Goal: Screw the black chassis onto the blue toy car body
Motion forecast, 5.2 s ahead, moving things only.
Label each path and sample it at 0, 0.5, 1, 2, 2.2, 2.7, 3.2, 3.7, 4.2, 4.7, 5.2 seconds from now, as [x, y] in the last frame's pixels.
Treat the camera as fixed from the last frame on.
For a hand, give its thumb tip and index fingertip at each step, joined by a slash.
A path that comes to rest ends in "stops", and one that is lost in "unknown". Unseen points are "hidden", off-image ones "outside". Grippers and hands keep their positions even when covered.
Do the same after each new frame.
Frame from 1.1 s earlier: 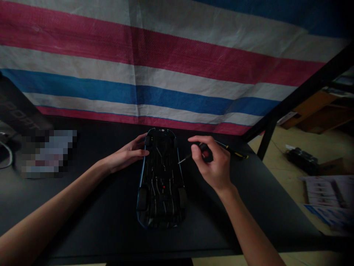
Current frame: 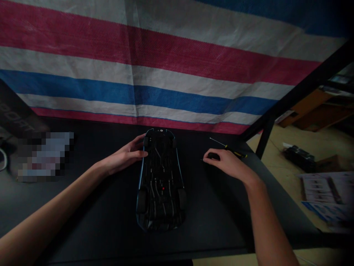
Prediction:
small black-handled screwdriver: [213, 156] [210, 157] [204, 157] [207, 161] [208, 162] [207, 162] [197, 161] [155, 154] [153, 153] [153, 155] [150, 159]
right hand: [204, 159]/[205, 161] [201, 160]/[202, 160] [199, 160]/[198, 159] [199, 167]/[197, 166] [198, 167]/[196, 166] [197, 166]/[197, 167] [182, 172]/[183, 171] [145, 167]/[142, 169] [144, 166]/[139, 165] [147, 164]/[145, 166] [144, 168]/[144, 168]

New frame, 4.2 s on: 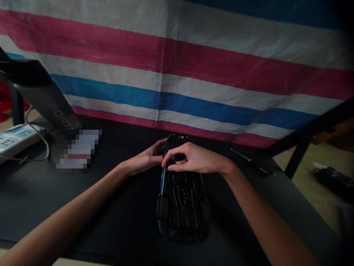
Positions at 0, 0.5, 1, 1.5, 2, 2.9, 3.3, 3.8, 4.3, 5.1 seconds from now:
small black-handled screwdriver: [177, 158] [177, 160] [173, 164] [176, 146] [180, 145] [176, 151] [175, 154] [177, 150] [173, 154] [174, 154]
left hand: [168, 162]/[171, 140] [167, 161]/[172, 140] [168, 162]/[172, 140] [168, 160]/[172, 139] [168, 160]/[172, 140] [168, 159]/[172, 141] [169, 159]/[174, 145] [168, 159]/[174, 142] [169, 161]/[173, 146] [169, 160]/[173, 147]
right hand: [168, 170]/[163, 168] [171, 169]/[169, 170] [167, 172]/[166, 171] [170, 152]/[168, 151] [170, 150]/[169, 152] [165, 152]/[167, 151] [167, 152]/[163, 149] [171, 150]/[166, 145] [167, 157]/[159, 149] [170, 156]/[162, 150]

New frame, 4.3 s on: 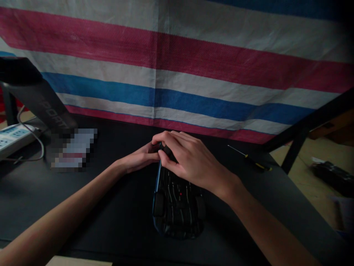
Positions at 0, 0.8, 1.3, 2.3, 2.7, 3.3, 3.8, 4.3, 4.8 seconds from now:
small black-handled screwdriver: [166, 151] [167, 151] [168, 152] [170, 153] [170, 153] [169, 156] [165, 159] [211, 159] hidden
left hand: [164, 158]/[168, 144] [164, 158]/[169, 144] [164, 158]/[169, 140] [164, 158]/[170, 144] [164, 158]/[169, 139] [164, 158]/[168, 139] [162, 157]/[166, 140] [163, 158]/[166, 136] [159, 142]/[161, 130]
right hand: [161, 154]/[153, 147] [164, 153]/[155, 147] [164, 156]/[156, 149] [165, 157]/[152, 148] [165, 155]/[161, 151] [162, 157]/[158, 154] [154, 161]/[149, 148] [207, 144]/[206, 151] [197, 153]/[198, 154]

